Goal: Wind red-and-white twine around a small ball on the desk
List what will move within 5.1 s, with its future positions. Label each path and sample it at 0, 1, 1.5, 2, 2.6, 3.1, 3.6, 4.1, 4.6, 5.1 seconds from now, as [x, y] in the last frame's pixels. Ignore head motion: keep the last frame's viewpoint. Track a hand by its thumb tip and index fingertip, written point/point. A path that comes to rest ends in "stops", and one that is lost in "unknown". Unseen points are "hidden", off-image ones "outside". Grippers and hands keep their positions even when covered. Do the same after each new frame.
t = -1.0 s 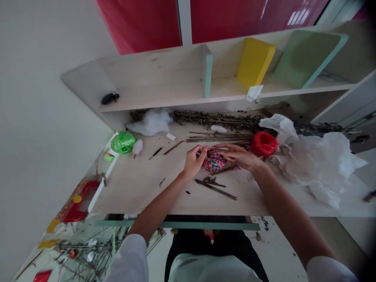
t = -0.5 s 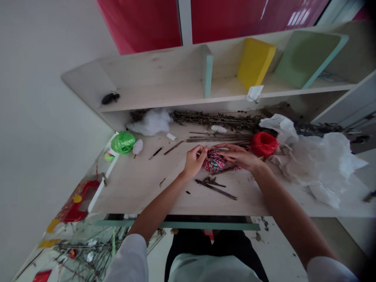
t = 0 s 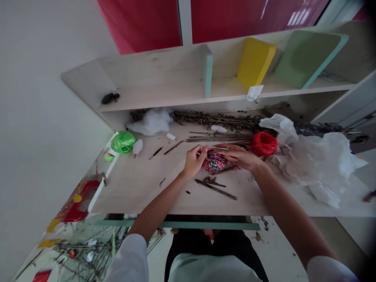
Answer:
left hand: [208, 147]/[204, 157] [221, 168]/[214, 148] stops

